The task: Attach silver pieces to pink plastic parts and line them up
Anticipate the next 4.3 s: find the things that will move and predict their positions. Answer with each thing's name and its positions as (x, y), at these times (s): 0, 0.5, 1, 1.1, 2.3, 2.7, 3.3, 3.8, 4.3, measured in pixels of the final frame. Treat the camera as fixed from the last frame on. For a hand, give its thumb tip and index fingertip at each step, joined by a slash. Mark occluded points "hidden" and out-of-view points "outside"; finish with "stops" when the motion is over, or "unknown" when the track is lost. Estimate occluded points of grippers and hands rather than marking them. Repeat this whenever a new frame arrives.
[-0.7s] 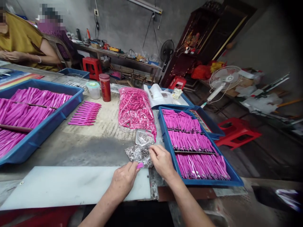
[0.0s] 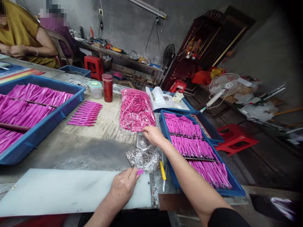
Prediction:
pink plastic handle half: (140, 172) (140, 171) (140, 172) (141, 172) (138, 175) (140, 180) (141, 187) (142, 192) (143, 193)
pink plastic half with metal tip: (141, 173) (141, 172) (141, 173) (141, 173) (139, 176) (141, 182) hidden hidden hidden
glossy dark pink cap: hidden hidden hidden hidden (151, 172) (151, 179) (148, 187) (148, 192) (148, 193)
left hand: (138, 174)/(139, 171) (137, 174)/(138, 173) (138, 175)/(138, 172) (138, 175)/(138, 172) (136, 180)/(136, 177) (138, 186)/(139, 180) (140, 192)/(139, 192) (142, 197)/(141, 196) (142, 197)/(142, 196)
right hand: (145, 132)/(142, 133) (126, 128)/(126, 128) (129, 130)/(129, 130) (130, 132)/(128, 130) (150, 175)/(147, 174) (150, 181)/(146, 181) (147, 192)/(143, 188) (147, 196)/(143, 193) (147, 196)/(142, 194)

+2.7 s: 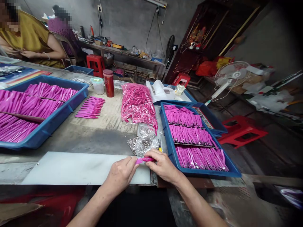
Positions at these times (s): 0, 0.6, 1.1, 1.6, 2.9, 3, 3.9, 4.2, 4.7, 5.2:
pink plastic handle half: (139, 161) (139, 166) (140, 169) (141, 170) (136, 159) stops
glossy dark pink cap: (148, 160) (146, 166) (145, 169) (145, 170) (141, 158) (140, 158) (139, 160) (138, 160) (139, 161) (141, 158)
left hand: (137, 165)/(137, 161) (138, 170)/(138, 171) (139, 173)/(139, 172) (140, 173)/(140, 173) (136, 160)/(134, 161) (136, 160)/(134, 161) (136, 162)/(134, 164) (136, 162)/(134, 164) (136, 162)/(134, 164) (136, 160)/(134, 162)
right hand: (147, 161)/(144, 161) (144, 169)/(141, 167) (144, 171)/(140, 170) (144, 172)/(140, 171) (148, 146)/(147, 147) (148, 146)/(146, 146) (142, 157)/(144, 162) (142, 157)/(143, 162) (142, 157)/(142, 162) (148, 143)/(148, 146)

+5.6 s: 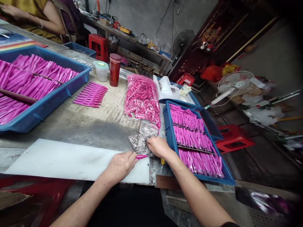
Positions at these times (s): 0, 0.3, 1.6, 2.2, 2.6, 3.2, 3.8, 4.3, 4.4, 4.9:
right hand: (149, 143)/(149, 146) (149, 143)/(148, 146) (149, 143)/(148, 145) (150, 144)/(152, 148) (149, 160)/(149, 165) (148, 162)/(147, 166) (146, 159)/(145, 164) (143, 158)/(144, 163) stops

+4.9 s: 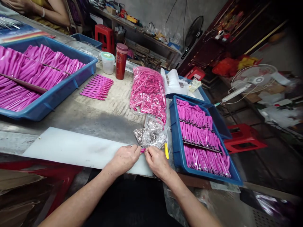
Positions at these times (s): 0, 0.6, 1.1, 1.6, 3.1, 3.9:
right hand: (147, 150)/(146, 156) (147, 150)/(147, 157) (147, 149)/(146, 155) (147, 150)/(145, 155) (147, 151)/(146, 157) (148, 150)/(145, 150)

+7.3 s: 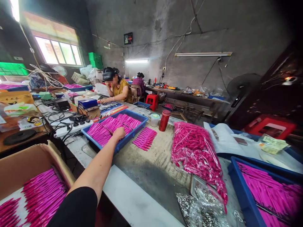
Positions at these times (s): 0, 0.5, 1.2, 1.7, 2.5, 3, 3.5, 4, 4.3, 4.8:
pink plastic handle half: hidden (139, 129) outside outside outside outside outside outside outside outside
left hand: (127, 132)/(125, 130) (142, 131)/(142, 132) outside unknown

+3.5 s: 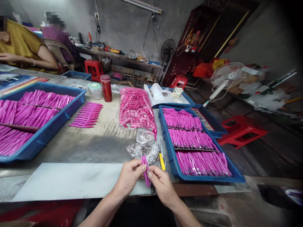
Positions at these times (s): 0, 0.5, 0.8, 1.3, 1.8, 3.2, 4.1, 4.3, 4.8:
pink plastic handle half: (144, 172) (144, 171) (143, 169) (142, 167) (140, 153) (144, 163) (133, 155) stops
pink plastic half with metal tip: (147, 171) (146, 171) (145, 169) (144, 167) (142, 153) (145, 163) (135, 155) stops
left hand: (149, 165)/(148, 171) (149, 165)/(145, 173) (148, 162)/(144, 170) (148, 160)/(144, 167) (142, 156)/(141, 165) (146, 165)/(148, 169) (131, 157)/(133, 156) stops
right hand: (147, 171)/(142, 175) (147, 172)/(141, 175) (145, 168)/(140, 172) (143, 166)/(139, 171) (145, 155)/(142, 151) (149, 159)/(151, 167) (125, 126)/(125, 125) (126, 126)/(124, 125) (133, 133)/(131, 133)

